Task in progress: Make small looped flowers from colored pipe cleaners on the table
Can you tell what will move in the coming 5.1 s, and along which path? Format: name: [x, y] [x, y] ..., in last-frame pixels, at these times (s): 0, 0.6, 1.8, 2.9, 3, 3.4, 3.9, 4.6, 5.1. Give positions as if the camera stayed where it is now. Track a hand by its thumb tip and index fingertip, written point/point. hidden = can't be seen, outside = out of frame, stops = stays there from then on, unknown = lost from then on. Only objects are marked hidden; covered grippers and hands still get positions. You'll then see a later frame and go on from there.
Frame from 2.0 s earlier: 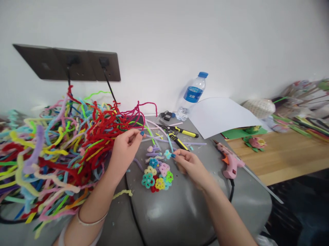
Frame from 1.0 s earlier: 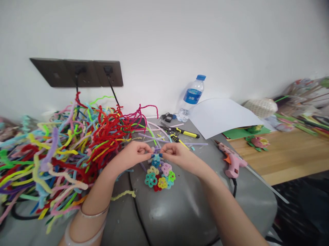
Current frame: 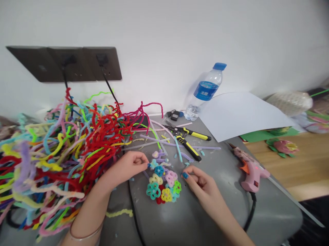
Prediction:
small light blue pipe cleaner flower: [154, 164] [155, 158] [161, 171] [167, 171] [167, 170] [167, 168] [165, 176] [165, 175] [165, 173]
left hand: [150, 165]/[146, 169] [151, 161]/[147, 165] [156, 171]/[152, 175] [151, 156]/[147, 161] stops
right hand: [184, 172]/[183, 179] [183, 171]/[183, 179] [165, 167]/[161, 168] [171, 172]/[173, 173] [171, 172]/[173, 173] [171, 170]/[173, 172] [170, 175]/[170, 178] [171, 179]/[174, 182] [172, 177]/[174, 181]

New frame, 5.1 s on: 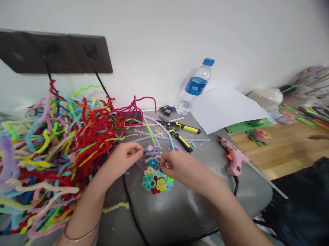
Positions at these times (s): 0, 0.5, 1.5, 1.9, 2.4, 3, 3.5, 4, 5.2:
small light blue pipe cleaner flower: [159, 165] [163, 157] [160, 162] [161, 162] [160, 159] [153, 151] [152, 146] stops
pink hot glue gun: [234, 156] [234, 156] [234, 156] [234, 156] [234, 156] [235, 154] [241, 161] [197, 168] [195, 167]
left hand: [146, 151]/[142, 157] [146, 151]/[142, 157] [146, 152]/[143, 157] [155, 159]/[153, 160] [153, 158]/[152, 160] [149, 152]/[146, 153] [147, 147]/[144, 149] stops
right hand: [166, 169]/[168, 172] [165, 157]/[168, 159] [163, 162]/[168, 163] [166, 161]/[169, 164] [177, 151]/[177, 152] [225, 160]/[236, 173] [227, 174]/[221, 176] [191, 182]/[202, 197] [193, 183]/[203, 195]

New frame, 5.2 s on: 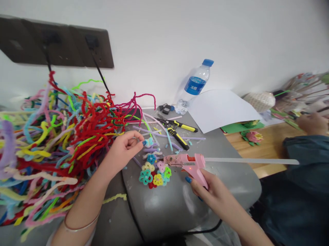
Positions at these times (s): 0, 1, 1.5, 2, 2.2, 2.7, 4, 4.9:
small light blue pipe cleaner flower: [149, 142] [150, 143] [154, 148] [159, 143] [161, 150] [160, 153] [160, 156] [159, 157]
pink hot glue gun: [191, 163] [210, 156] [231, 156] [228, 157] stops
left hand: [143, 143]/[142, 145] [144, 142]/[142, 144] [150, 147]/[146, 149] [156, 144]/[152, 145] [158, 150]/[154, 150] [158, 151]/[155, 153] [155, 154]/[155, 155] [154, 148]/[154, 150]
right hand: [188, 178]/[198, 190] [208, 166]/[199, 173] [226, 156]/[229, 179] unknown

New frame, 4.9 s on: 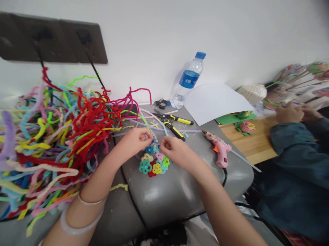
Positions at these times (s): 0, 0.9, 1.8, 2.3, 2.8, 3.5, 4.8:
left hand: [151, 141]/[152, 143] [153, 146]/[154, 147] [153, 147]/[154, 149] stops

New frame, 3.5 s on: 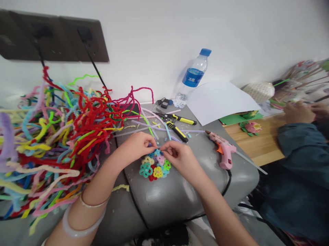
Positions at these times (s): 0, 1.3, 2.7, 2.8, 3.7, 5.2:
left hand: [154, 149]/[154, 150] [154, 148]/[155, 150] [153, 149]/[155, 151] [153, 149]/[155, 151] [150, 130]/[147, 135] [152, 148]/[153, 149]
right hand: [164, 152]/[161, 152] [164, 153]/[161, 153] [163, 153]/[161, 153] [163, 153]/[161, 153] [182, 158]/[189, 169] [172, 152]/[171, 154]

